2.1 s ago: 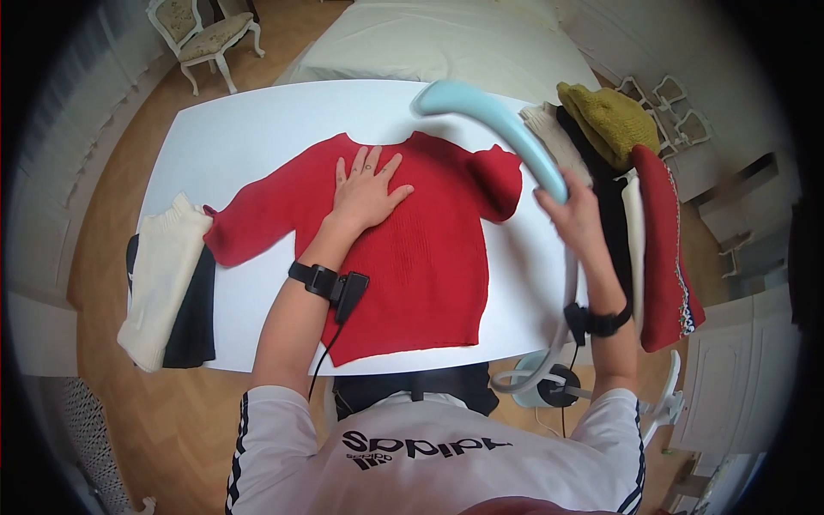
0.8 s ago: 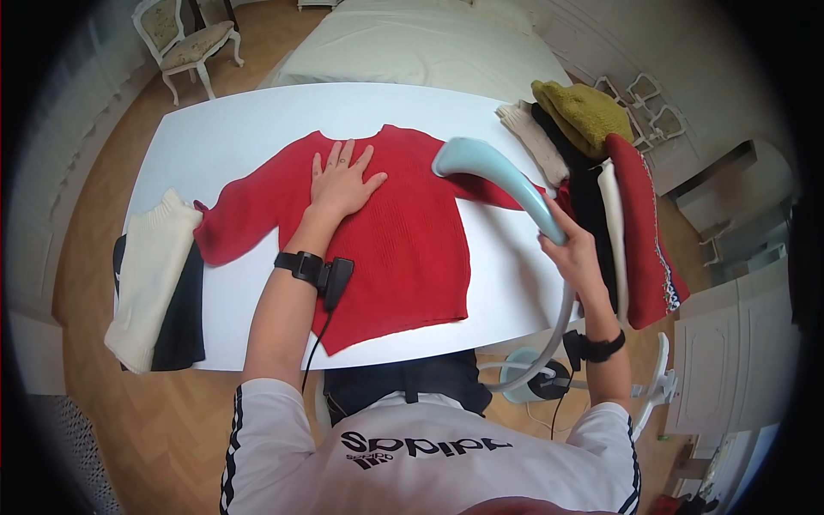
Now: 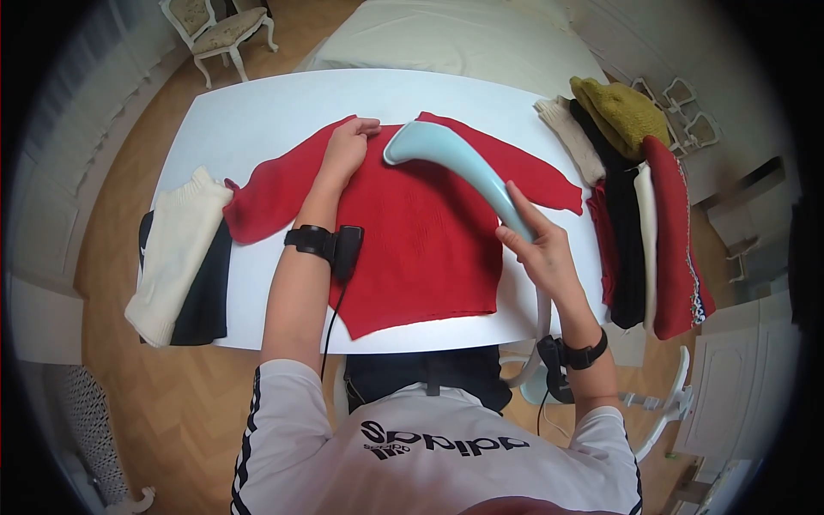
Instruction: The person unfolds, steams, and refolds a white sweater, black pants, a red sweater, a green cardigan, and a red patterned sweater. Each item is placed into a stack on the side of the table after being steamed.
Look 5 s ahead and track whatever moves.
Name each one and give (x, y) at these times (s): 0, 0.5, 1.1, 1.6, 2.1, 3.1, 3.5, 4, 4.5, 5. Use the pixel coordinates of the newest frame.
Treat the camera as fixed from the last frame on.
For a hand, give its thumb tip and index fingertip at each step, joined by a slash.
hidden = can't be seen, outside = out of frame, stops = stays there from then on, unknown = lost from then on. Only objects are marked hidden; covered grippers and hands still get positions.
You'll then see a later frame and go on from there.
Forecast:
light blue garment steamer wand: (461, 157) (524, 267) (444, 194) (442, 297) (519, 167) (501, 147) (381, 189) (564, 138) (546, 86) (534, 94)
plain red knit sweater: (412, 221) (412, 221) (412, 221) (412, 221) (417, 222) (438, 232) (431, 240) (439, 231) (444, 224) (427, 208)
left hand: (363, 136)/(377, 124) (368, 134)/(378, 126) (335, 140)/(341, 134) (337, 143)/(341, 140) (362, 157)/(373, 142) (312, 156)/(309, 158) (293, 157)/(297, 163) (334, 150)/(323, 146) (379, 160)/(359, 138) (353, 156)/(330, 138)
right hand: (504, 233)/(513, 186) (585, 352)/(588, 306) (499, 292)/(508, 237) (525, 355)/(513, 312) (572, 270)/(582, 216) (541, 223)/(545, 179) (455, 244)/(435, 194) (583, 212)/(598, 177) (552, 130)/(570, 113) (538, 129)/(554, 116)

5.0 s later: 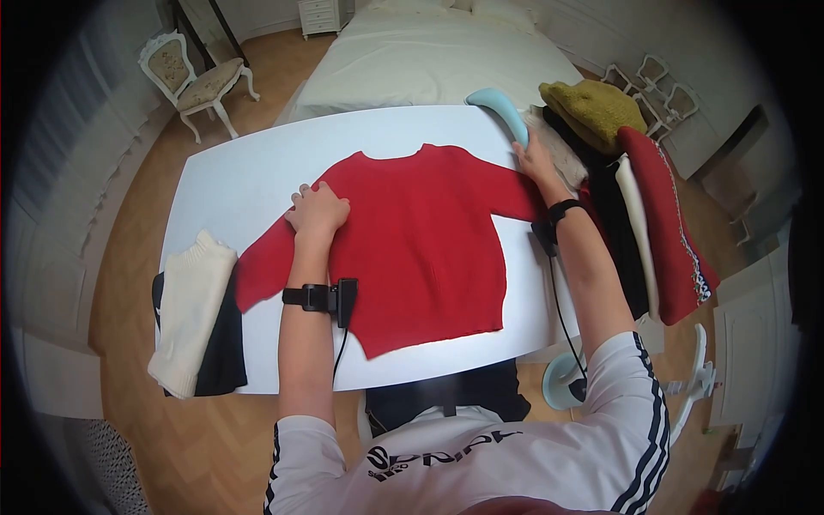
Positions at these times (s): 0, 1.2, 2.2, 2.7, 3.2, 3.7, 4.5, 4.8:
plain red knit sweater: (415, 245) (422, 248) (412, 251) (403, 242) (414, 248) (418, 244) (472, 247) (435, 252)
left hand: (343, 202)/(319, 188) (344, 201)/(323, 194) (330, 197)/(318, 191) (295, 204)/(291, 195) (326, 209)/(301, 210) (274, 247)/(260, 239) (476, 192)/(456, 160) (390, 249)/(368, 213)
right hand: (514, 144)/(528, 128) (496, 203)/(509, 202) (503, 137)/(548, 105) (415, 267)/(403, 245) (434, 275)/(422, 249) (444, 258)/(430, 243) (447, 264)/(433, 247) (450, 255)/(439, 237)

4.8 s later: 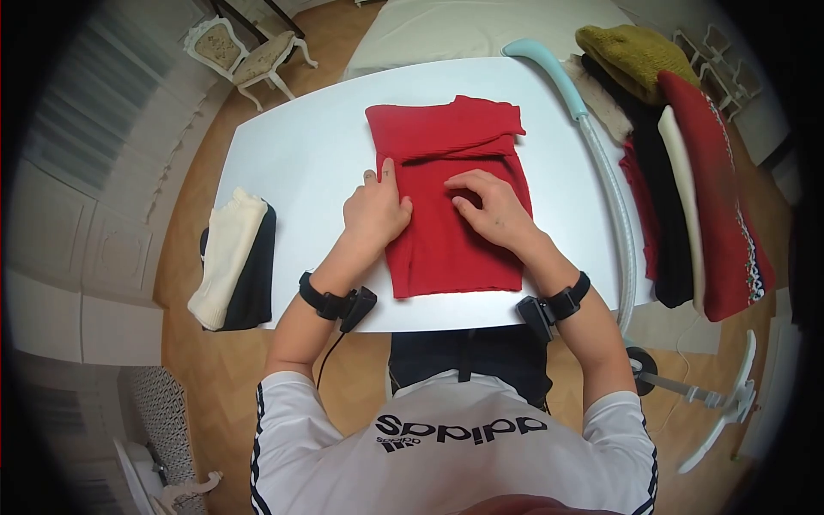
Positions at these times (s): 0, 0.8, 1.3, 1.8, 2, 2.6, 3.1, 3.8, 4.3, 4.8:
plain red knit sweater: (444, 200) (439, 200) (433, 230) (432, 208) (432, 208) (437, 211) (422, 168) (353, 132) (332, 76) (264, 168)
left hand: (404, 198)/(382, 163) (371, 235)/(361, 200) (338, 292)/(362, 264) (380, 231)/(361, 187) (427, 232)/(419, 193) (396, 226)/(361, 203) (348, 149)/(333, 132) (305, 130)/(314, 132) (277, 43)/(291, 37) unknown
right hand: (460, 204)/(450, 185) (520, 215)/(536, 183) (554, 290)/(526, 260) (493, 214)/(498, 162) (464, 223)/(466, 184) (504, 211)/(542, 181) (532, 222)/(534, 205) (532, 225)/(531, 212) (533, 227)/(530, 213) unknown

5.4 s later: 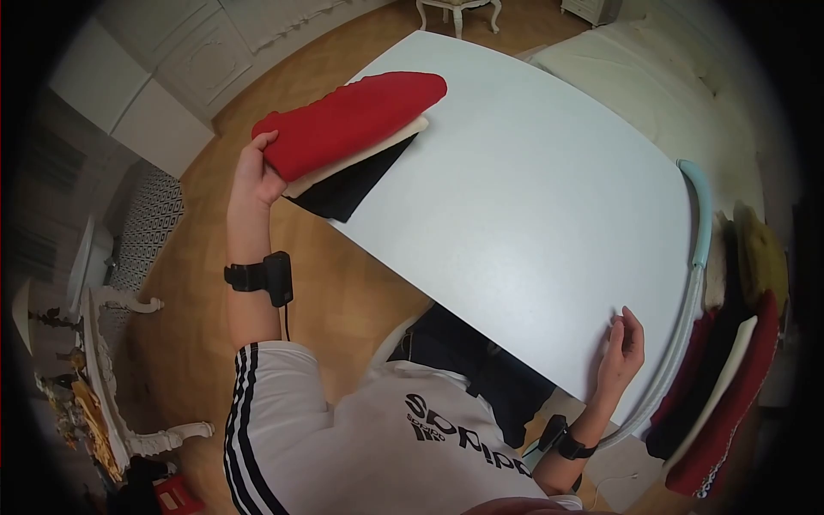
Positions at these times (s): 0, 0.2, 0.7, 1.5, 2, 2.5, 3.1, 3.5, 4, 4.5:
red patterned sweater: (734, 402) (734, 402) (734, 402) (734, 402) (758, 396) hidden (672, 272) (611, 276) (585, 278) (582, 255)
left hand: (273, 132)/(284, 122) (265, 131)/(262, 124) (402, 145)/(399, 94) (599, 245)/(607, 227) (587, 237)/(596, 223) (587, 239)/(596, 226) (623, 227)/(630, 211) (585, 126)/(626, 153) (566, 178)/(577, 171) (530, 160)/(545, 122)
right hand: (620, 322)/(624, 310) (621, 322)/(626, 309) (621, 323)/(626, 311) (731, 405)/(755, 402) (753, 415)/(767, 408) unknown

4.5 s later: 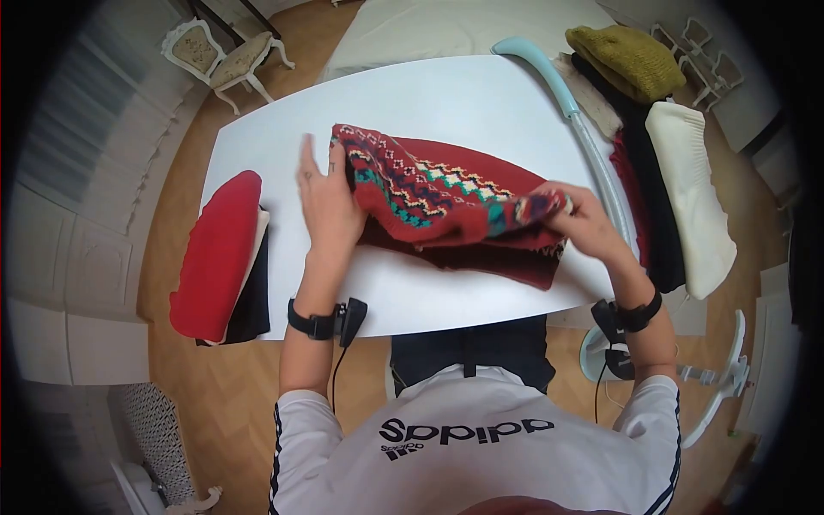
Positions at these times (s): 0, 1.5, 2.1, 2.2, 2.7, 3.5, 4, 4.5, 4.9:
light blue garment steamer wand: (543, 67) (543, 67) (543, 67) (552, 59) (540, 47) (591, 185) (558, 130) (564, 158) (494, 126)
red patterned sweater: (451, 206) (453, 173) stops
left hand: (347, 178)/(331, 143) (421, 214)/(391, 177) (424, 215)/(405, 179) (454, 208)/(445, 175) (507, 199)/(513, 177) (498, 182)/(500, 164) (493, 179)/(495, 165) (453, 148)/(449, 131) (429, 138)/(427, 125)
right hand: (539, 213)/(527, 204) (597, 119)/(599, 111) (566, 123)/(559, 105) (567, 106)/(569, 87) (556, 84)/(566, 78) (626, 278)/(639, 232) (592, 219)/(609, 177) (604, 249)/(620, 205) (536, 193)/(548, 156)

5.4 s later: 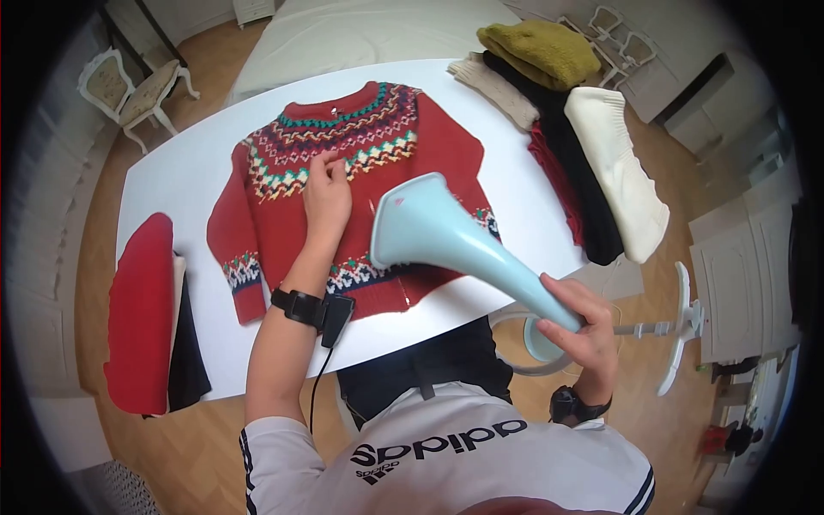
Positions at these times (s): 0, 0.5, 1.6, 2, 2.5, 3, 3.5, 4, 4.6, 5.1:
light blue garment steamer wand: (474, 252) (466, 155) (496, 273) (593, 175) (518, 153) (349, 148) (409, 174) (493, 199) (446, 47) (440, 55)
red patterned sweater: (360, 196) (360, 196) (338, 209) (380, 201) (368, 205) stops
left hand: (338, 162)/(333, 156) (249, 165)/(246, 158) (169, 215)/(169, 218) (398, 75)/(366, 90) (307, 165)/(298, 164) (261, 188)/(252, 180) stops
right hand: (539, 324)/(543, 276) (496, 233)/(499, 176) (566, 342)/(560, 289) (614, 289)/(623, 239) (559, 251)/(569, 194) (434, 173)/(409, 133) (506, 221)/(485, 168) (590, 255)/(573, 200) (465, 74)/(474, 59) (458, 87)/(470, 71)

